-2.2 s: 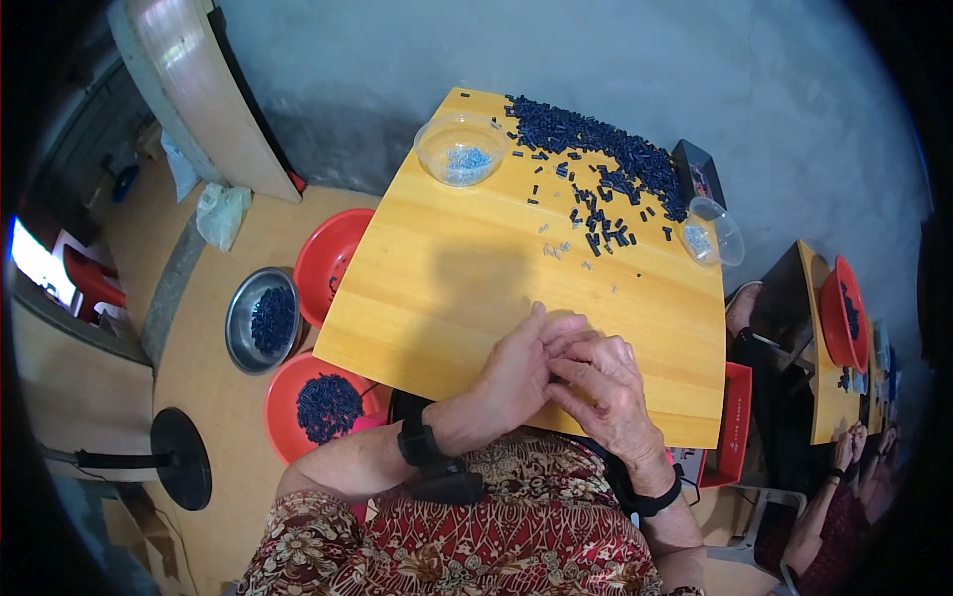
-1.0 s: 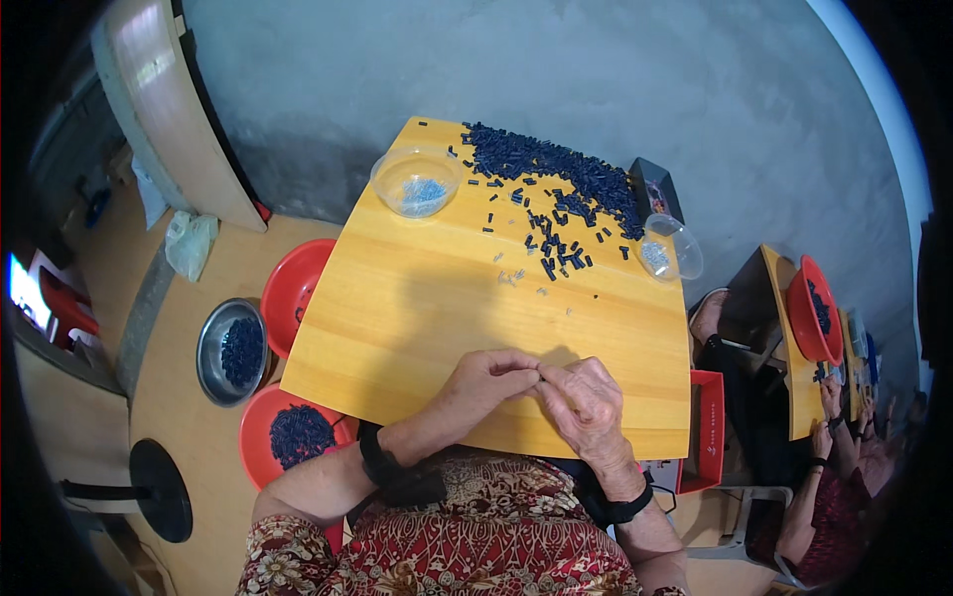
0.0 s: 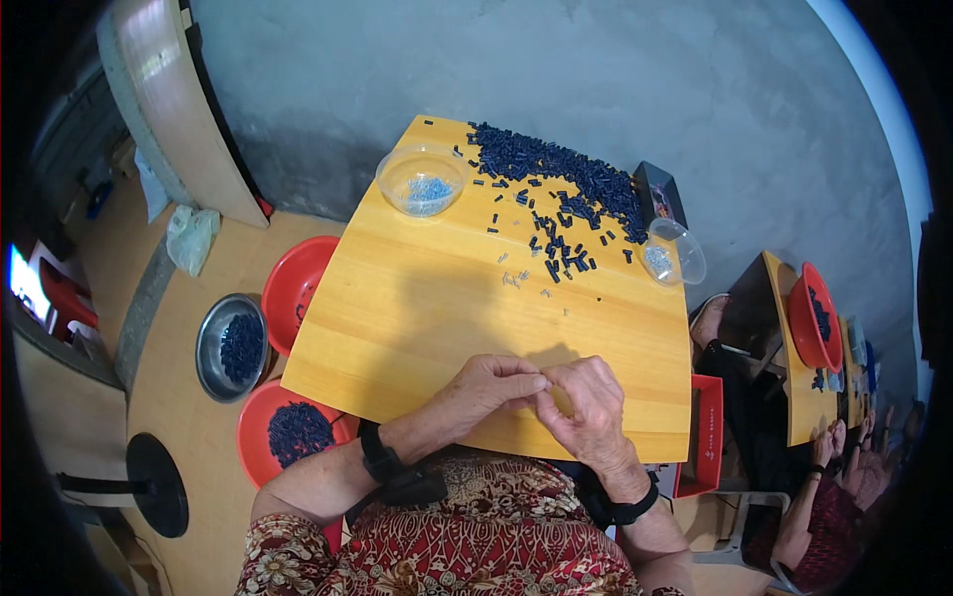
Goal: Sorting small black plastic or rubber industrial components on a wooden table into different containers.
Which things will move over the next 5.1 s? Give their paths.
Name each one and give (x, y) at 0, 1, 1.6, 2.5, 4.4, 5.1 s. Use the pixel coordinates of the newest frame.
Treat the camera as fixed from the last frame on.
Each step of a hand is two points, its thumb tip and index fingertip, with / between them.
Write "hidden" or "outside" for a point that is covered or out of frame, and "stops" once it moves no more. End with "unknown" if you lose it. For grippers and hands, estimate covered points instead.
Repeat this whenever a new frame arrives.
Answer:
small dark blue plastic tube: (546, 384) (535, 357) (529, 346) (538, 352) (535, 354) (541, 369)
tiny clear plastic insert: (564, 313) hidden (527, 358) (544, 355) hidden hidden
left hand: (540, 380)/(545, 386) (531, 362)/(534, 360) (526, 354)/(528, 347) (530, 360)/(533, 349) (527, 358)/(534, 358) (534, 370)/(541, 369)
right hand: (545, 390)/(551, 375) (574, 317)/(577, 313) (535, 364)/(541, 352) (556, 359)/(561, 358) (539, 368)/(546, 357) (540, 371)/(548, 364)

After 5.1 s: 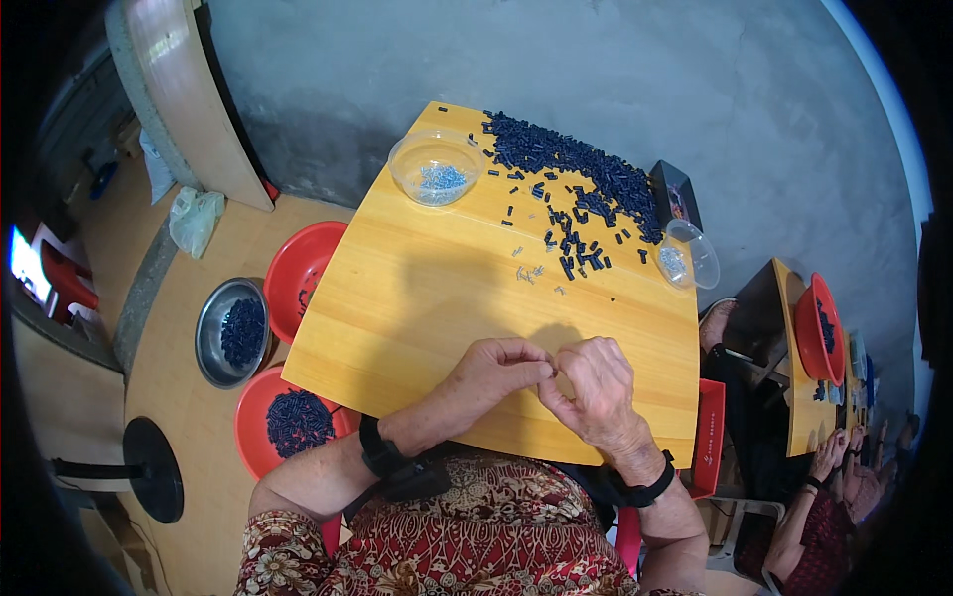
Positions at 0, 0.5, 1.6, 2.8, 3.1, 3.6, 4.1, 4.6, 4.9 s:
small dark blue plastic tube: (554, 370) hidden (524, 329) (561, 303) (564, 313) (570, 321) (579, 330) (579, 334) (575, 338)
small dark blue plastic sleeve: (548, 237) (548, 237) (538, 231) (577, 311) (576, 317) (581, 325) (596, 326) (591, 331) hidden
left hand: (546, 370)/(553, 369) (543, 366)/(546, 363) (520, 337)/(520, 337) (559, 314)/(558, 304) (561, 323)/(561, 310) (566, 333)/(566, 321) (574, 343)/(576, 334) stops
right hand: (552, 372)/(562, 366) (549, 369)/(559, 361) (559, 248)/(560, 242) (574, 327)/(581, 319) (574, 328)/(581, 324) (580, 336)/(584, 332) (597, 334)/(603, 328) (595, 337)/(601, 333) (584, 345)/(591, 344)

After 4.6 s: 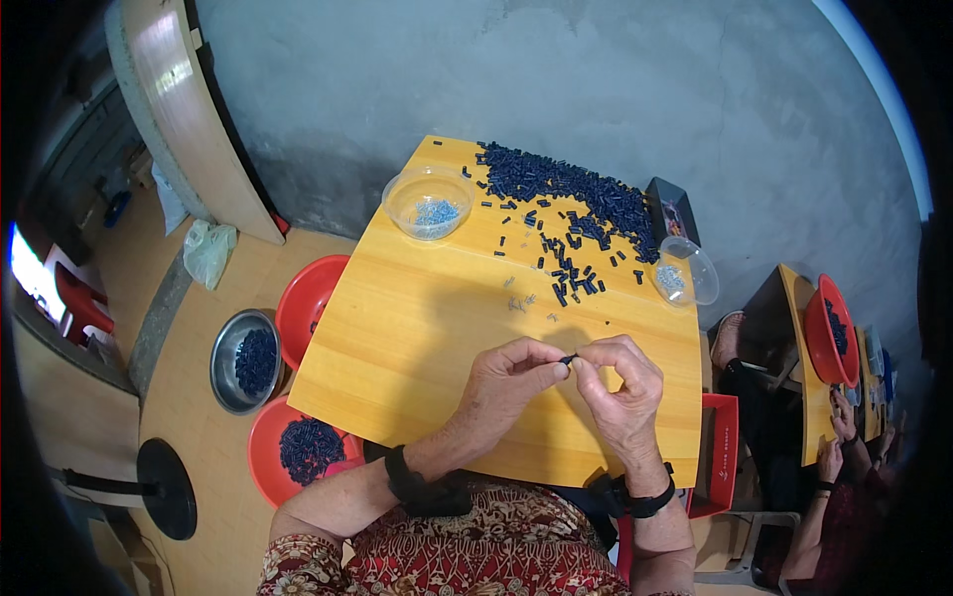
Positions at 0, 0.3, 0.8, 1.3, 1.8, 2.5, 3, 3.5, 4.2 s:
right hand: (582, 362)/(587, 357) (572, 370)/(578, 369) (564, 369)/(576, 336) (564, 373)/(572, 352) (568, 368)/(572, 363) (568, 371)/(579, 348) stops

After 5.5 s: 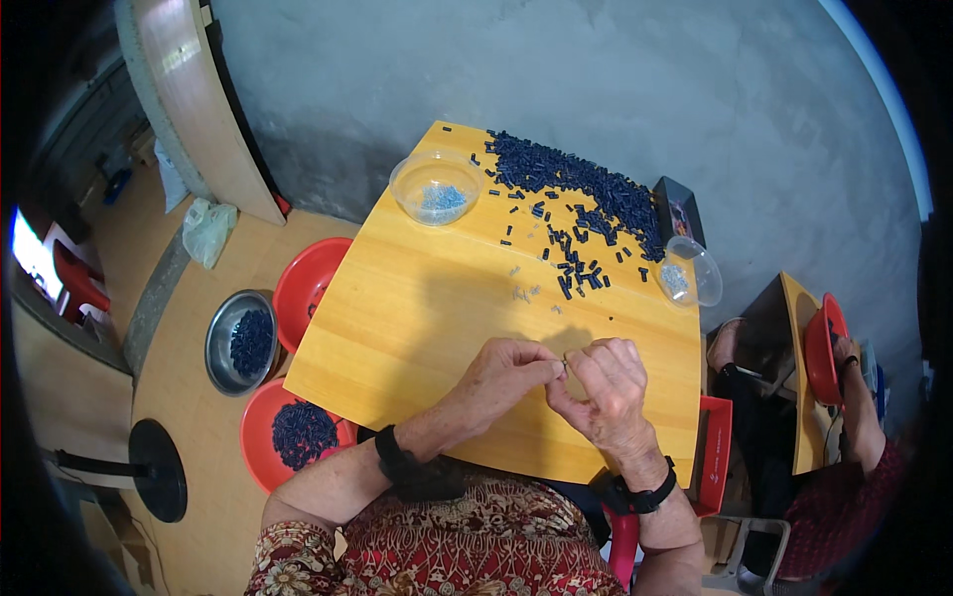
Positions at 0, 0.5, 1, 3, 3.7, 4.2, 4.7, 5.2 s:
small dark blue plastic tube: (643, 274) (643, 274) (643, 274) (643, 274) (643, 274) (627, 286) (606, 300) (580, 317)
left hand: (555, 367)/(561, 377) (560, 356)/(568, 366) (563, 358)/(568, 361) (260, 453)/(262, 450) (252, 320)/(260, 309) (422, 341)/(431, 330) (535, 344)/(544, 338) (541, 344)/(553, 343)
right hand: (565, 373)/(575, 369) (566, 366)/(581, 356) (566, 363)/(579, 350) (585, 379)/(581, 370) (641, 312)/(643, 293) (614, 306)/(618, 295) (616, 305)/(613, 306) (591, 326)/(587, 315)

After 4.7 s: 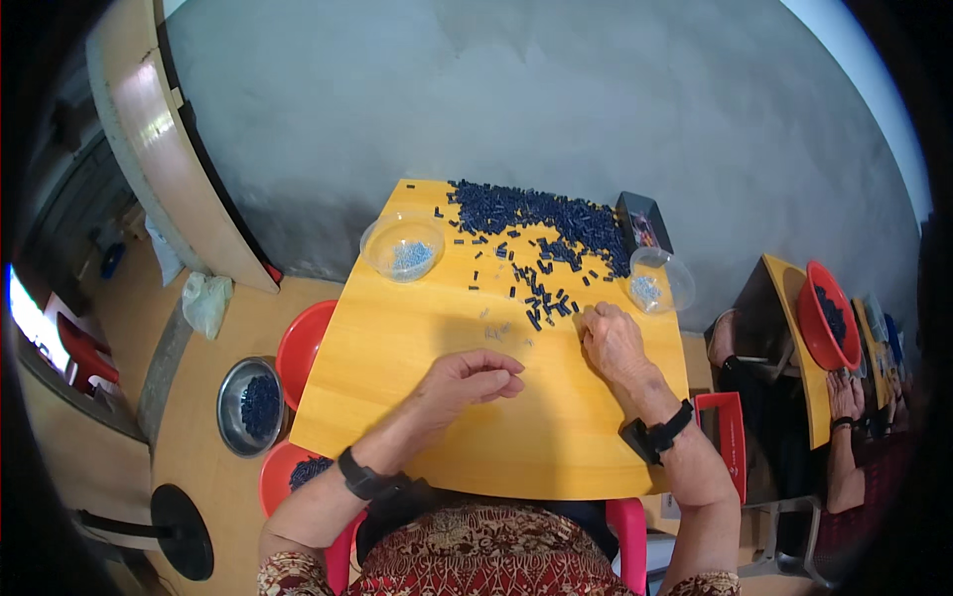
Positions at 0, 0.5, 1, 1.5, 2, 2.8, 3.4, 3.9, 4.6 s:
small dark blue plastic tube: (575, 324) (551, 345) (542, 370) (531, 397) (536, 394) (533, 392) (539, 398) (509, 386) (505, 385)
left hand: (506, 377)/(517, 370) (516, 376)/(529, 373) (521, 388)/(531, 388) (520, 388)/(533, 394) (522, 389)/(531, 394) (521, 393)/(533, 390) (530, 399)/(540, 399) (504, 394)/(510, 392) (502, 392)/(507, 392)
right hand: (591, 326)/(588, 328) (563, 352)/(557, 342) (536, 394)/(535, 385) (529, 411)/(536, 392) (543, 402)/(546, 389) (534, 406)/(538, 388) (538, 409)/(545, 395) (552, 340)/(558, 336) (556, 363)/(560, 360)

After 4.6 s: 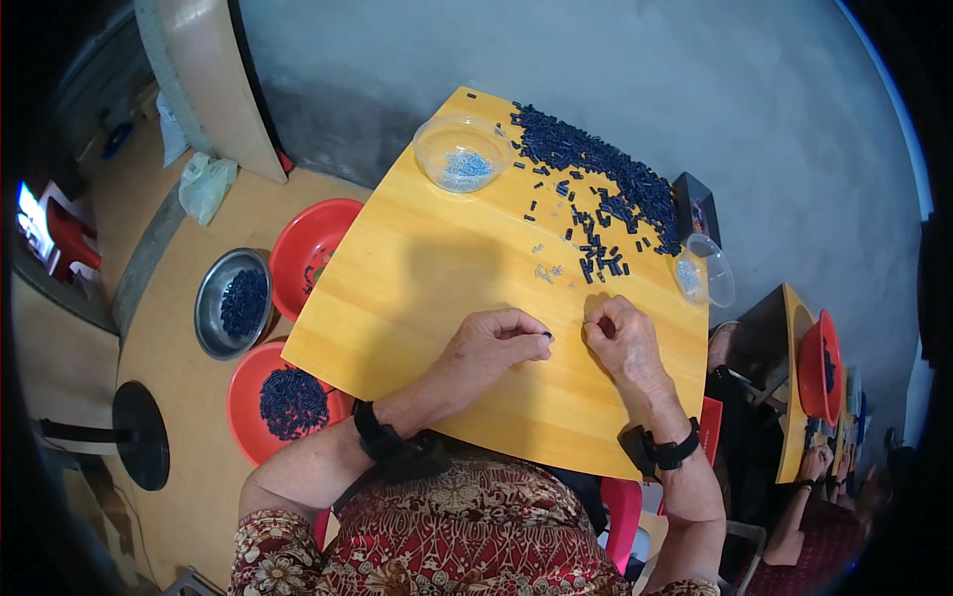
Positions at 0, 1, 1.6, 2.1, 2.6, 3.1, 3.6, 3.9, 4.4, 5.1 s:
small dark blue plastic tube: (548, 337) (562, 350) (564, 349) (561, 346) (560, 349) hidden hidden hidden hidden (538, 327)
left hand: (546, 344)/(547, 345) (555, 356)/(558, 351) (557, 359)/(560, 351) (553, 352)/(560, 354) (555, 352)/(562, 358) (551, 358)/(558, 359) (547, 354)/(554, 353) (547, 359)/(552, 357) (541, 345)/(548, 349) (533, 330)/(536, 332)
right hand: (595, 324)/(600, 323) (575, 345)/(578, 343) (570, 350)/(574, 347) (557, 364)/(570, 342) (558, 366)/(571, 350) (558, 367)/(570, 357) (555, 366)/(567, 355) (554, 368)/(564, 355) (546, 359)/(557, 347) (591, 230)/(594, 226)

